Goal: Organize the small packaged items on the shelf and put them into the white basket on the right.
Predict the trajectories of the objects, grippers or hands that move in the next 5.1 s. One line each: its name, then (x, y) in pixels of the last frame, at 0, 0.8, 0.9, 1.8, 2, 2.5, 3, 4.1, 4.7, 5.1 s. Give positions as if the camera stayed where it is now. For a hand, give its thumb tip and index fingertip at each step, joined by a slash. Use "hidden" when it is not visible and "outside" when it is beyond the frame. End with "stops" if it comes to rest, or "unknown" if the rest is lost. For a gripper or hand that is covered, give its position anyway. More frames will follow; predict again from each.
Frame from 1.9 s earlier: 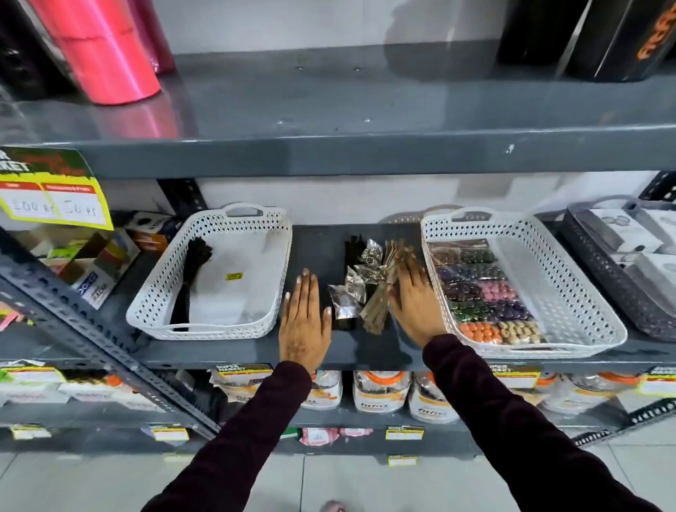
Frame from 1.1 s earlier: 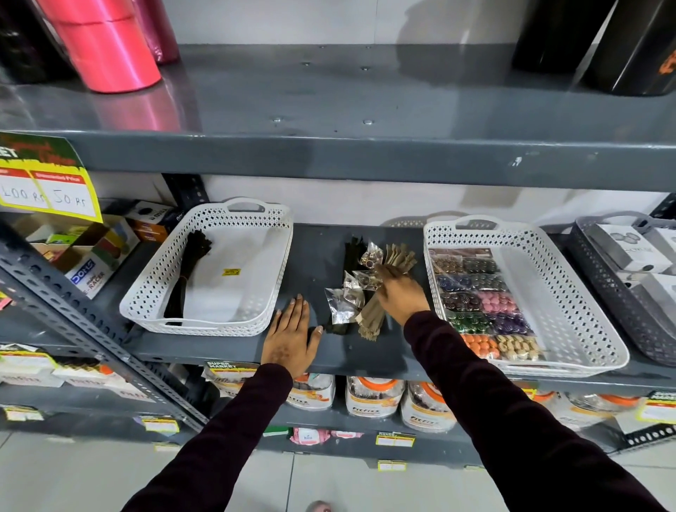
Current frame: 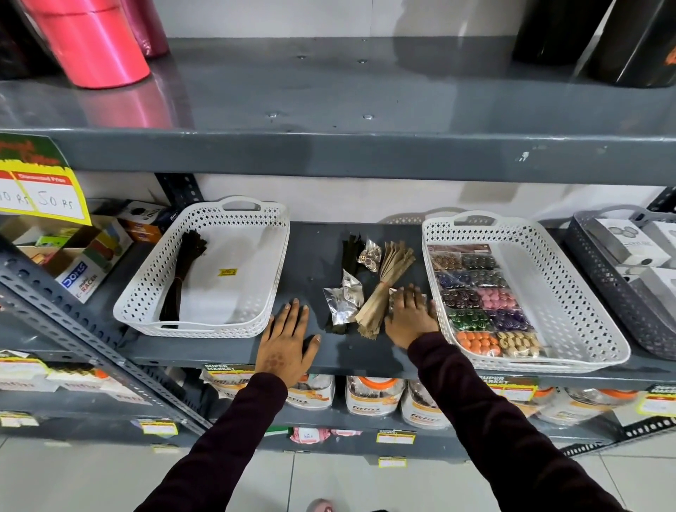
small clear packet of bronze trinkets: (370, 255) (402, 279) (406, 282) stops
small clear packet of light blue trinkets: (352, 287) (352, 287) (352, 287) (352, 287) (352, 287) (340, 266) hidden (390, 284) stops
bundle of beige zippers: (383, 287) (383, 287) (383, 287) (383, 287) (383, 287) (383, 287) (383, 287) (383, 287) (350, 276) (322, 273)
bundle of black zippers: (350, 266) (350, 266) (350, 266) (350, 266) (350, 266) (350, 266) (350, 266) (350, 266) (324, 284) (299, 285)
left hand: (314, 337)/(302, 313) (315, 334)/(303, 308) (315, 334)/(303, 308) (316, 336)/(302, 314) (316, 337)/(301, 315) (315, 335)/(302, 311) (315, 337)/(302, 310) (315, 337)/(302, 312) (293, 311)/(276, 281) (279, 312)/(266, 288)
right hand: (389, 302)/(401, 277) (402, 276)/(403, 270) (405, 293)/(413, 281) (383, 301)/(401, 278) (370, 292)/(390, 272) (343, 273)/(344, 273) (393, 286)/(400, 266) (388, 302)/(404, 276) (326, 311)/(332, 291) (310, 313)/(312, 281)

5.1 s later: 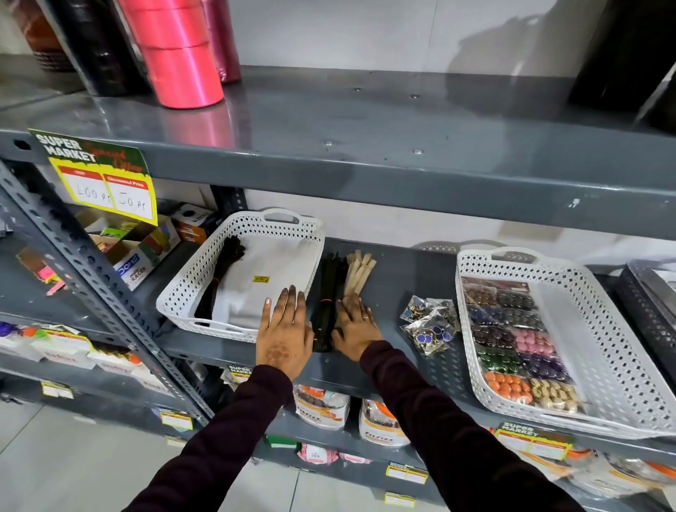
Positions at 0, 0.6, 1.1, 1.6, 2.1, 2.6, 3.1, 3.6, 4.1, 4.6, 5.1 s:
small clear packet of gold trinkets: (425, 340) (425, 340) (425, 340) (425, 340) (426, 362) (439, 384) (509, 353) (536, 377) (555, 393) (558, 398) (558, 398)
small clear packet of dark blue trinkets: (431, 337) (418, 332) (415, 338) (506, 374) (509, 384) stops
left hand: (305, 325)/(296, 300) (379, 350)/(371, 320) (399, 365)/(381, 347) (393, 377)/(379, 348) (394, 372)/(379, 351) (395, 366)/(377, 352) (396, 368)/(378, 350) (398, 369)/(378, 351) (397, 368)/(378, 350) (397, 367)/(378, 350) (394, 373)/(378, 350)
right hand: (334, 330)/(340, 298) (418, 345)/(434, 322) (427, 354)/(435, 320) (500, 377)/(517, 386) (438, 364)/(409, 341) (440, 381)/(431, 357) (502, 357)/(501, 347) (544, 383)/(554, 377) (543, 394)/(550, 372) (435, 318)/(434, 306) (444, 321)/(434, 303)

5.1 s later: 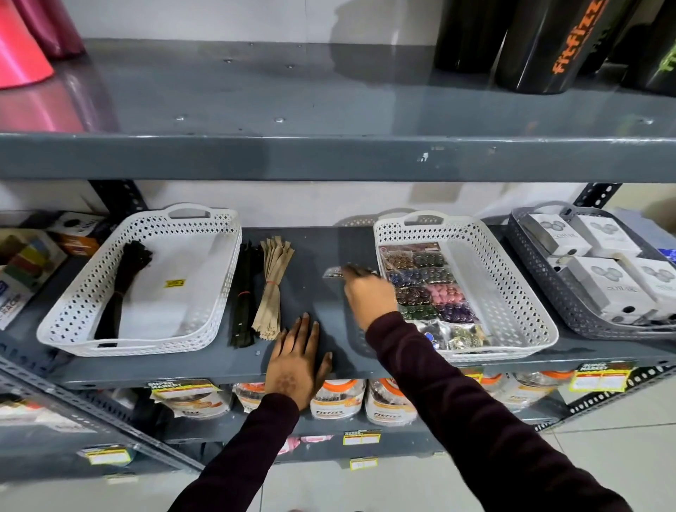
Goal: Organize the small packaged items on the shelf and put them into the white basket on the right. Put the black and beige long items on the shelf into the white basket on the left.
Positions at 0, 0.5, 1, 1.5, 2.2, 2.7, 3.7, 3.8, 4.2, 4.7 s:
small clear packet of bronze trinkets: (367, 283) (367, 283) (367, 278) (428, 263) hidden hidden hidden hidden hidden hidden
small clear packet of light blue trinkets: (339, 273) (409, 314) (413, 312) (413, 312) (413, 312) hidden hidden hidden hidden hidden
bundle of beige zippers: (271, 286) (271, 286) (271, 286) (271, 286) (271, 286) (271, 286) (170, 253) (158, 271) (133, 292) (133, 292)
bundle of black zippers: (244, 293) (244, 293) (244, 293) (244, 293) (244, 293) (244, 293) (244, 293) (244, 293) (244, 293) (237, 275)
left hand: (326, 350)/(310, 331) (325, 345)/(310, 330) (328, 344)/(311, 329) (326, 354)/(312, 331) (327, 357)/(312, 336) (258, 325)/(239, 293) (114, 328)/(114, 318) stops
right hand: (364, 290)/(353, 275) (424, 315)/(403, 305) (354, 290)/(366, 276) (436, 288)/(419, 272) (446, 320)/(437, 298) (344, 283)/(340, 264) (179, 244)/(188, 243) (168, 268)/(177, 269) (227, 257)/(232, 254) (236, 252)/(257, 244)

